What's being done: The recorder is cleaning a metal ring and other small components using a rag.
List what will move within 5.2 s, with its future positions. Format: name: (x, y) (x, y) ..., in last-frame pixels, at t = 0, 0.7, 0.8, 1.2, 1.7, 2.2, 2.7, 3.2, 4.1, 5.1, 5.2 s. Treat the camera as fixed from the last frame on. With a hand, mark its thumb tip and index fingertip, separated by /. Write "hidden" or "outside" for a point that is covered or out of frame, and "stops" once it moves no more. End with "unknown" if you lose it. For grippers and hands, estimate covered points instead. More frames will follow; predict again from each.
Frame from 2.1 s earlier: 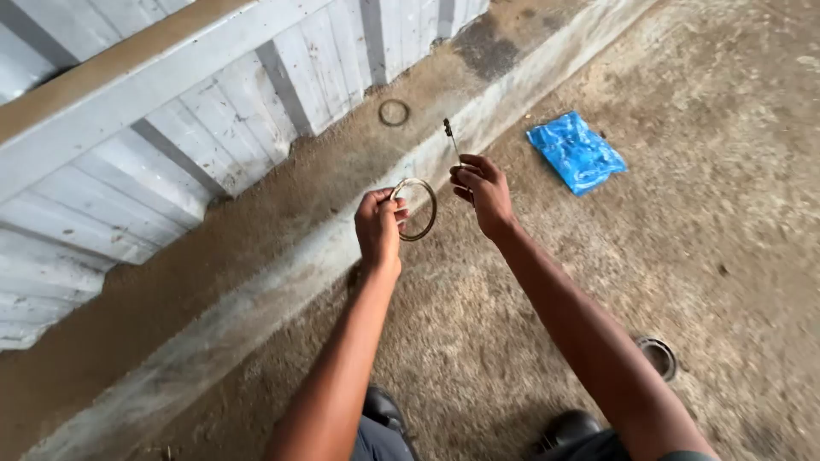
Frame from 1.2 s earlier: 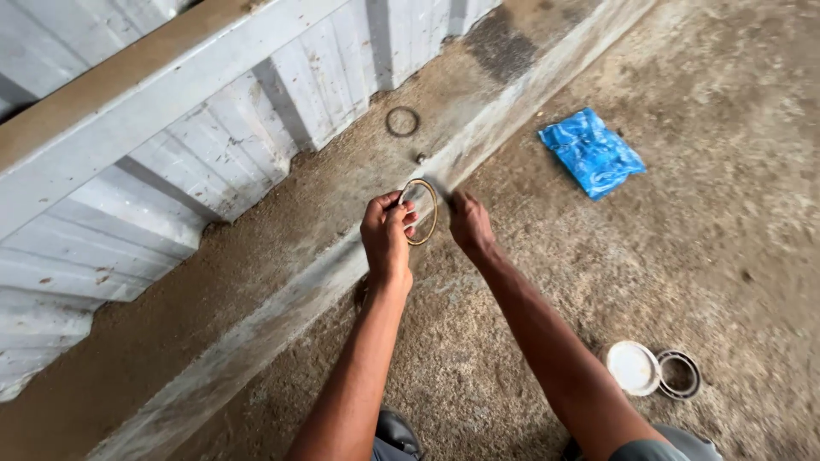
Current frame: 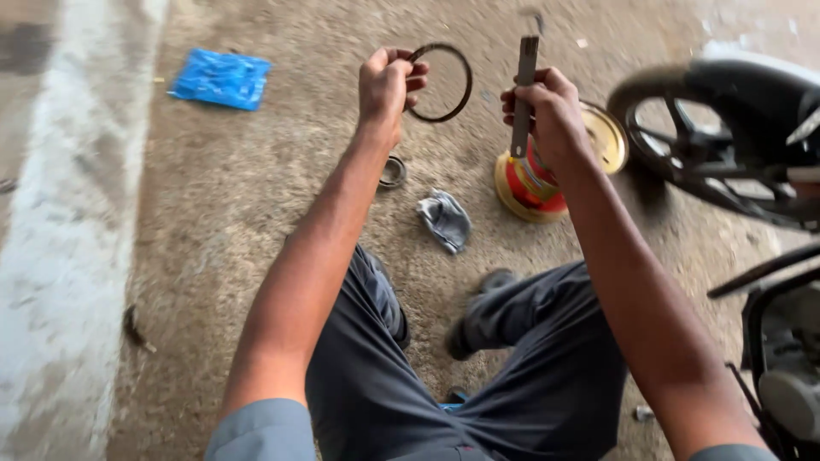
large brass-colored metal ring: (438, 82) (495, 89) (497, 89) (501, 82) (492, 89) (486, 56) (507, 44) (484, 74) (499, 54) (540, 115) (536, 115)
flat metal strip tool: (524, 96) (476, 211) (475, 210) (474, 214) (490, 214) (507, 214) stops
grey cloth rag: (445, 220) (445, 220) (445, 220) (445, 220) (459, 227) (531, 131) (563, 30) (558, 48) (560, 77) (542, 94) (543, 90)
left hand: (403, 68)/(413, 56) (478, 79)/(484, 74) (480, 78)/(486, 74) (474, 76)/(480, 70) (463, 80)/(468, 73) (449, 57)/(453, 42) (476, 40)/(482, 35) (455, 64)/(455, 54) (463, 45)/(469, 34) (484, 72)/(484, 86) (488, 63)/(472, 88)
right hand: (522, 87)/(519, 80) (484, 210)/(480, 208) (483, 211)/(480, 210) (481, 217)/(479, 214) (460, 224)/(465, 221) (544, 111)/(548, 106) (575, 57)/(568, 50) (557, 91)/(559, 71) (582, 79)/(577, 75) (561, 86)/(553, 89) (557, 85)/(550, 87)

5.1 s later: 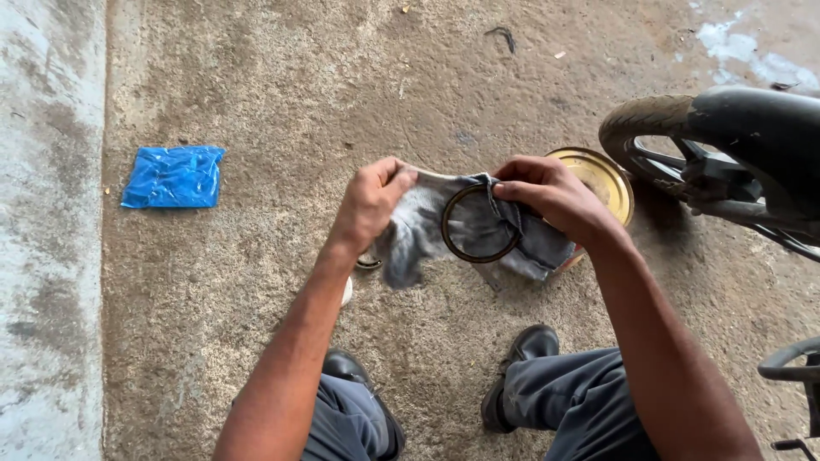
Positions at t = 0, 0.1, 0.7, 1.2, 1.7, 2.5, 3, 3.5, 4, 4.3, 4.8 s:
large brass-colored metal ring: (480, 223) (477, 223) (460, 235) (476, 200) (467, 204) (461, 187) (464, 191) (460, 222) (436, 247) (449, 244) (462, 235)
grey cloth rag: (468, 228) (468, 223) (470, 247) (463, 218) (474, 227) (459, 221) (461, 221) (439, 219) (476, 252) (486, 253) (491, 243)
left hand: (411, 179)/(416, 189) (413, 169)/(402, 195) (440, 179)/(447, 184) (429, 195)/(440, 186) (402, 179)/(410, 181) (420, 166)/(435, 179) (426, 175)/(434, 176) (422, 181)/(427, 187) (443, 206)/(437, 211) (451, 205)/(445, 212) (443, 201)/(446, 211)
right hand: (498, 191)/(491, 189) (493, 189)/(488, 187) (471, 192)/(465, 193) (497, 160)/(490, 169) (490, 165)/(485, 176) (494, 158)/(485, 164) (492, 164)/(489, 171) (487, 171)/(475, 180) (463, 217)/(459, 217) (462, 208)/(463, 216) (475, 196)/(477, 207)

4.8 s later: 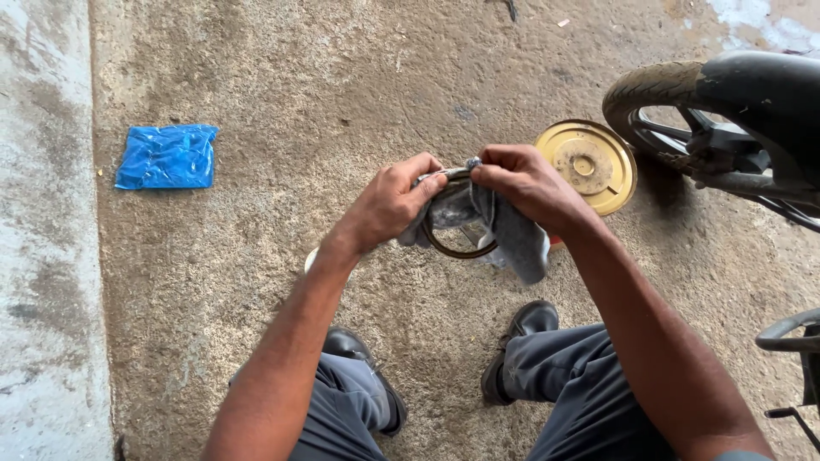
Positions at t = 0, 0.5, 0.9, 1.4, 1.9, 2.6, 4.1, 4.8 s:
large brass-colored metal ring: (461, 215) (456, 234) (444, 199) (455, 234) (442, 190) (458, 227) (436, 187) (464, 181)
grey cloth rag: (491, 223) (490, 241) (457, 213) (480, 238) (461, 201) (470, 237) (449, 204) (464, 200)
left hand: (441, 180)/(444, 190) (452, 187)/(444, 205) (418, 151)/(425, 174) (449, 191)/(446, 209) (408, 149)/(421, 171) (447, 183)/(444, 202) (407, 143)/(421, 160) (431, 162)/(448, 175)
right hand: (474, 174)/(476, 185) (463, 188)/(469, 201) (471, 170)/(479, 187) (460, 197)/(469, 205) (465, 156)/(466, 177) (461, 187)/(461, 197) (468, 161)/(463, 181) (491, 145)/(481, 159)

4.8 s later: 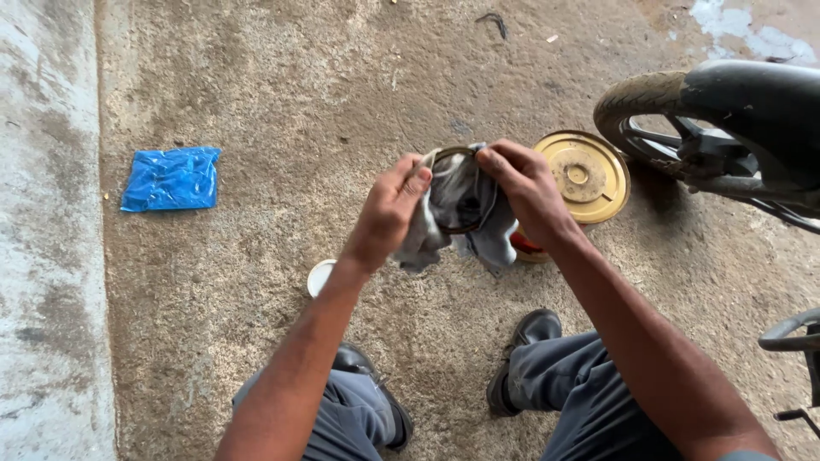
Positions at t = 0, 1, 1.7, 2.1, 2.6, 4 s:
large brass-colored metal ring: (459, 190) (444, 227) (449, 218) (451, 201) (470, 180) (467, 167)
grey cloth rag: (459, 209) (460, 247) (460, 243) (462, 227) (469, 215) (456, 205)
left hand: (425, 173)/(443, 184) (430, 180)/(443, 194) (427, 173)/(440, 185) (435, 168)/(435, 177) (436, 174)/(446, 187) (411, 159)/(424, 172)
right hand: (483, 155)/(475, 169) (456, 191)/(456, 203) (462, 181)/(462, 197) (473, 156)/(461, 171) (512, 145)/(492, 151) (507, 137)/(491, 145)

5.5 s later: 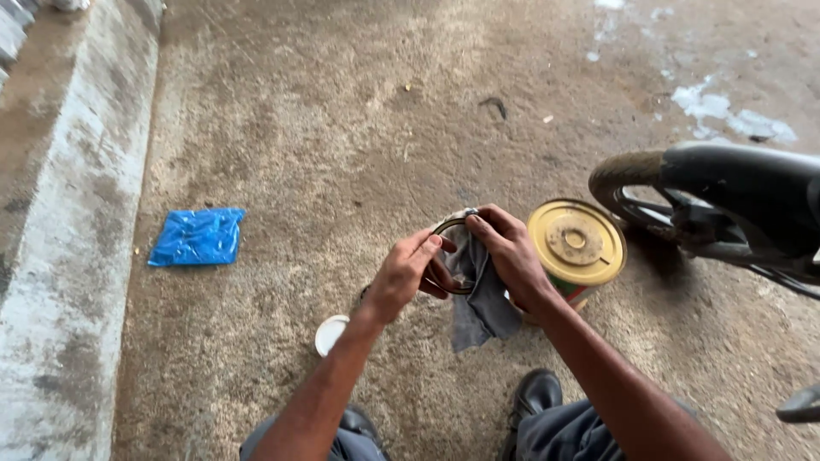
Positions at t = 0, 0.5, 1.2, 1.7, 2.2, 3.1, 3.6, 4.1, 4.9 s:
large brass-colored metal ring: (457, 254) (428, 236) (434, 248) (433, 259) (430, 254) (382, 190) (421, 207) (448, 241) (432, 242)
grey cloth rag: (479, 288) (480, 234) (456, 260) (445, 259) (445, 256) (449, 259) (449, 259) (450, 256) (478, 250)
left hand: (433, 235)/(452, 246) (400, 221)/(419, 234) (419, 233)/(432, 245) (418, 241)/(429, 250) (414, 237)/(424, 251) (349, 204)/(371, 197) (381, 211)/(404, 214) (405, 232)/(421, 240) (402, 228)/(424, 233)
right hand: (473, 219)/(465, 223) (508, 189)/(499, 190) (448, 230)/(446, 220) (441, 243)/(440, 228) (439, 236)/(440, 223) (471, 218)/(470, 219) (483, 232)/(462, 203) (481, 206)/(446, 226) (462, 229)/(457, 230)

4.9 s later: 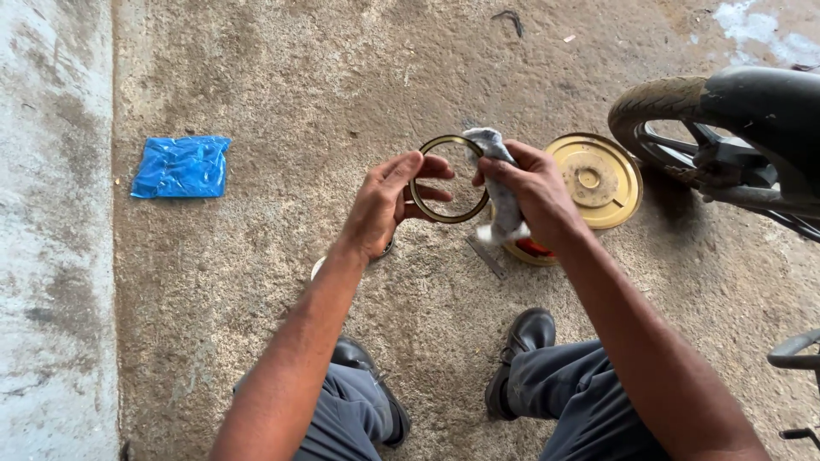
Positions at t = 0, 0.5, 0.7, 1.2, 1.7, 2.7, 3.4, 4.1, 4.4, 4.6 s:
large brass-colored metal ring: (450, 179) (414, 174) (408, 171) (413, 168) (418, 172) (441, 184) (436, 189) stops
grey cloth rag: (498, 190) (443, 249) (447, 232) (500, 212) (482, 206) (467, 230) (462, 232) (474, 242) (465, 233) (467, 232)
left hand: (417, 163)/(441, 169) (403, 161)/(417, 129) (374, 149)/(411, 120) (357, 135)/(433, 121) (358, 138)/(436, 124) (422, 157)/(458, 147) (402, 160)/(452, 154) (404, 163)/(448, 150) (411, 167)/(451, 148) (411, 167)/(451, 147)
right hand: (483, 166)/(477, 167) (449, 186)/(441, 185) (444, 187)/(436, 192) (515, 140)/(507, 145) (505, 150)/(504, 136) (462, 168)/(468, 159) stops

